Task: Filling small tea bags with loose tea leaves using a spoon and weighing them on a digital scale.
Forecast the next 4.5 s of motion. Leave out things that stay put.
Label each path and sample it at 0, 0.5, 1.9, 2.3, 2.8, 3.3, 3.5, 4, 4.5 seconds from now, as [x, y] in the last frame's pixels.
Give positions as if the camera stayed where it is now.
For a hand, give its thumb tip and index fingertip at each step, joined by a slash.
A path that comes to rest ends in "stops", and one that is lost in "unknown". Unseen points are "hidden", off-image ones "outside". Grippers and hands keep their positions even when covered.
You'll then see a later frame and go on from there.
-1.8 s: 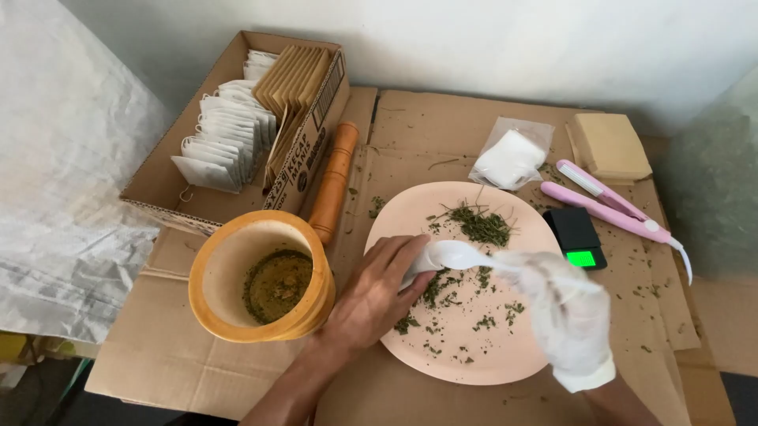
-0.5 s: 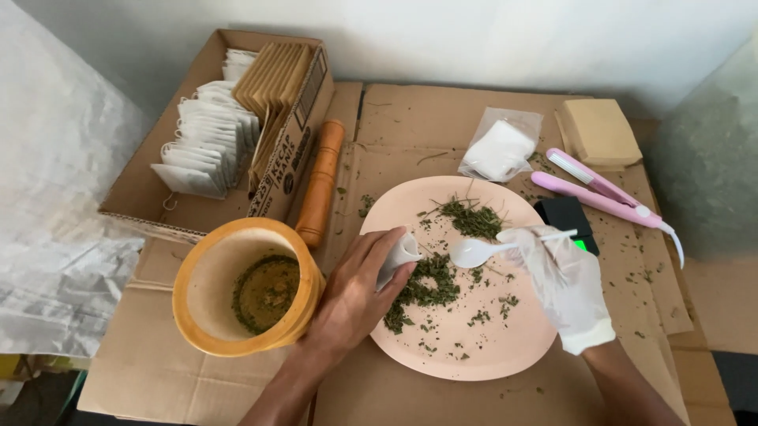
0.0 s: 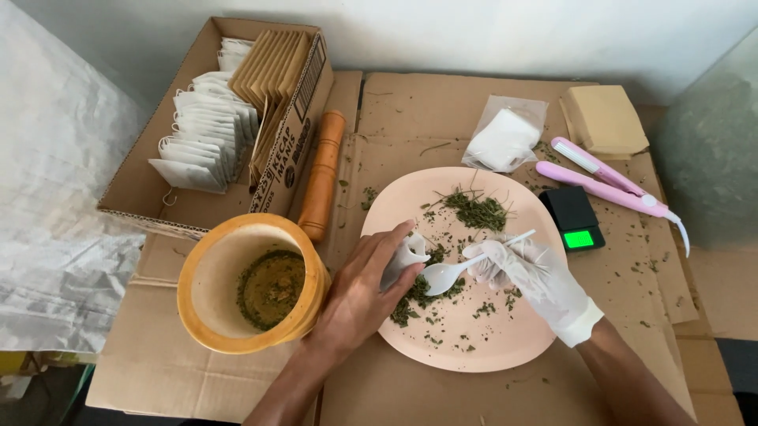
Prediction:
white plastic spoon: [467, 264] [506, 237] [495, 239] [508, 240] [487, 260] [464, 261] [464, 261] [517, 229] [493, 245]
white tea bag: [405, 257] [421, 261] [425, 249] [414, 244] [408, 244] [406, 241] [404, 241] [418, 252] [433, 265]
left hand: [417, 269]/[410, 224] [431, 273]/[422, 220] [429, 274]/[423, 217] [415, 264]/[406, 211] [413, 264]/[406, 220] [412, 261]/[407, 220] [409, 259]/[402, 213] [421, 270]/[417, 214] [443, 293]/[431, 226]
right hand: [487, 245]/[463, 257] [546, 231]/[516, 225] [519, 240]/[503, 230] [544, 220]/[528, 226] [510, 232]/[497, 245] [489, 242]/[474, 249] [484, 245]/[466, 252] [560, 218]/[533, 217] [526, 241]/[499, 234]

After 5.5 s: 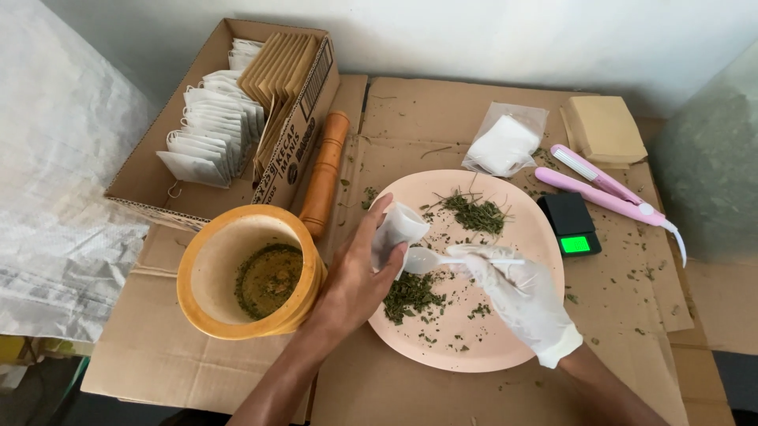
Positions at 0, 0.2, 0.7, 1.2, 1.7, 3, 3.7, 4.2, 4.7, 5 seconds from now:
white plastic spoon: [448, 260] [458, 252] [487, 241] [460, 269] [515, 225] [480, 250] [502, 237] [492, 302] [491, 313] [491, 313]
white tea bag: [398, 233] [396, 231] [396, 235] [399, 236] [413, 250] [424, 257] [408, 248] [407, 250] [434, 254] [451, 262]
left hand: [403, 254]/[387, 201] [402, 250]/[388, 198] [401, 254]/[387, 201] [403, 251]/[390, 196] [416, 262]/[406, 200] [428, 272]/[420, 208] [421, 254]/[404, 198] [417, 248]/[408, 210] [425, 238]/[434, 216] [436, 244]/[434, 248]
right hand: [472, 254]/[458, 249] [482, 251]/[468, 246] [500, 235]/[499, 238] [484, 253]/[465, 258] [560, 215]/[526, 216] [515, 255]/[494, 238] [524, 222]/[516, 224] [538, 276]/[528, 304] [475, 267]/[467, 247] [482, 263]/[475, 250]

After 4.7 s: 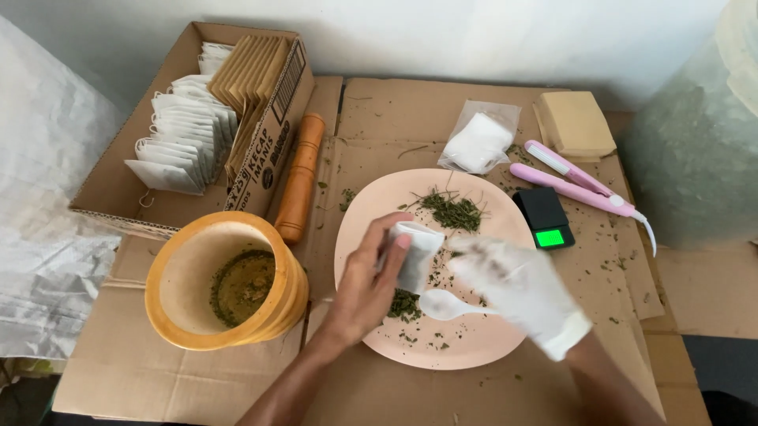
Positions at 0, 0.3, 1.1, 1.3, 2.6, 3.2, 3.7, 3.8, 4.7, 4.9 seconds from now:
white tea bag: [413, 256] [431, 263] [435, 261] [435, 265] [456, 256] [449, 257] [446, 258] stops
left hand: [403, 240]/[413, 218] [415, 246]/[413, 249] [428, 256]/[426, 252] [429, 261]/[432, 257] [432, 259]/[424, 236] [431, 264]/[427, 259] [436, 264]/[426, 262] [432, 263]/[420, 265] [429, 261]/[428, 263] [428, 258]/[427, 258]
right hand: [455, 267]/[447, 247] [462, 262]/[455, 250] [456, 266]/[448, 259] [456, 259]/[450, 245] [432, 278]/[428, 257] [433, 275]/[422, 256] [437, 282]/[432, 261] [435, 284]/[434, 257] [423, 295]/[418, 274] [431, 293]/[427, 272]

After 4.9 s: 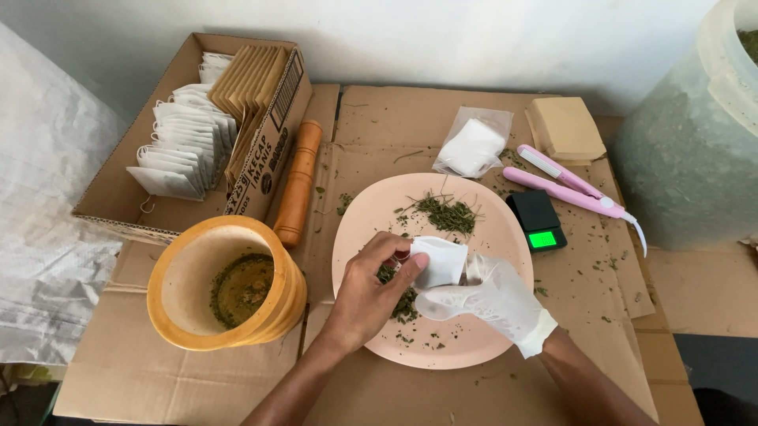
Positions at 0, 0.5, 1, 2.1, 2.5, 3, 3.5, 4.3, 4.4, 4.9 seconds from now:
white tea bag: [438, 262] [445, 279] [540, 207] [541, 210] [451, 279] [430, 254] [436, 261] [482, 236] stops
left hand: [421, 257]/[421, 257] [431, 270]/[430, 270] [431, 272]/[434, 281] [435, 278]/[440, 285] [443, 280]/[433, 261] [415, 258]/[402, 269] [420, 263]/[408, 277] [432, 271]/[428, 264] [432, 274]/[429, 262] [429, 269]/[430, 253]
right hand: [425, 292]/[422, 271] [446, 267]/[445, 251] [550, 191]/[583, 175] [565, 205]/[581, 185] [467, 279]/[463, 260] [566, 236]/[559, 215] [534, 220]/[524, 205] [476, 265]/[477, 222] [474, 267]/[476, 232] [485, 252]/[480, 221]

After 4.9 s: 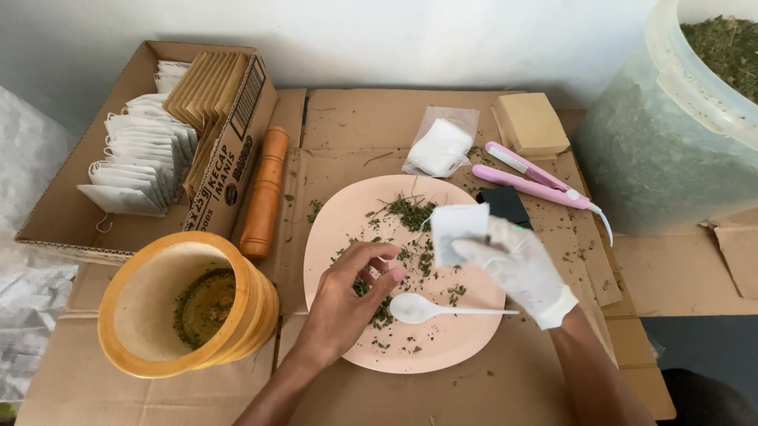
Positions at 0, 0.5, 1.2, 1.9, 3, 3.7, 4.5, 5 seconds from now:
white tea bag: [459, 234] [515, 204] [517, 205] [493, 204] [16, 143] [103, 187] [117, 200] [117, 200]
left hand: [399, 272]/[401, 255] [394, 264]/[399, 254] [403, 272]/[406, 261] [407, 275]/[418, 259] [52, 166]/[45, 161] [100, 211]/[79, 133] [397, 187]/[402, 176] [426, 156]/[427, 156]
right hand: [457, 251]/[451, 219] [533, 206]/[583, 173] [543, 195]/[556, 195] [509, 201]/[526, 195] [110, 175]/[133, 171] [104, 171]/[125, 155] [453, 193]/[451, 178] [441, 172]/[453, 172]

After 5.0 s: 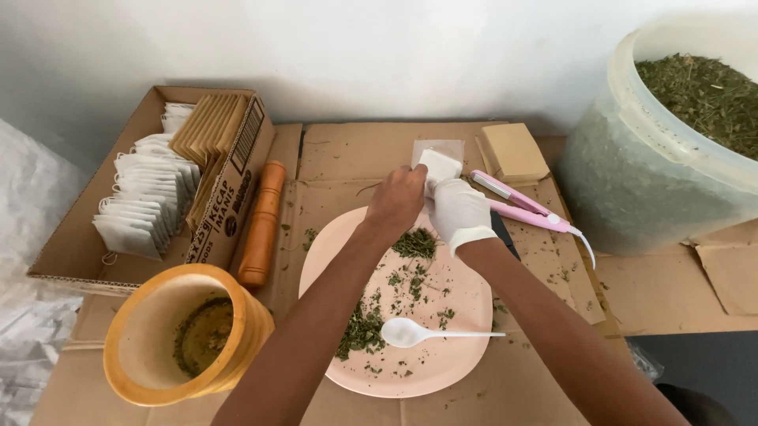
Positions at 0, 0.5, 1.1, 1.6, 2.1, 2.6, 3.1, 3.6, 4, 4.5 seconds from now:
white tea bag: hidden hidden [437, 184] [456, 171] [423, 212] [400, 227] [354, 259] [352, 275] [362, 287] [358, 299]
clear plastic packet of empty tea bags: [438, 166] [437, 164] [437, 164] [443, 187] [437, 164] [429, 177] stops
left hand: [416, 187]/[417, 186] [425, 201]/[428, 166] [421, 190]/[420, 184] [448, 199]/[440, 179] [441, 194]/[437, 178] [390, 232]/[393, 235] [364, 284]/[361, 280] [366, 299]/[373, 289] [361, 295]/[367, 284] [364, 293]/[369, 283]
right hand: [432, 201]/[443, 200] [433, 187]/[430, 181] [453, 192]/[451, 188] [475, 163]/[469, 166] [448, 209]/[440, 215] [422, 205]/[425, 198] [385, 317]/[368, 279] [375, 305]/[375, 295] [396, 315]/[381, 287] [384, 307]/[375, 292]

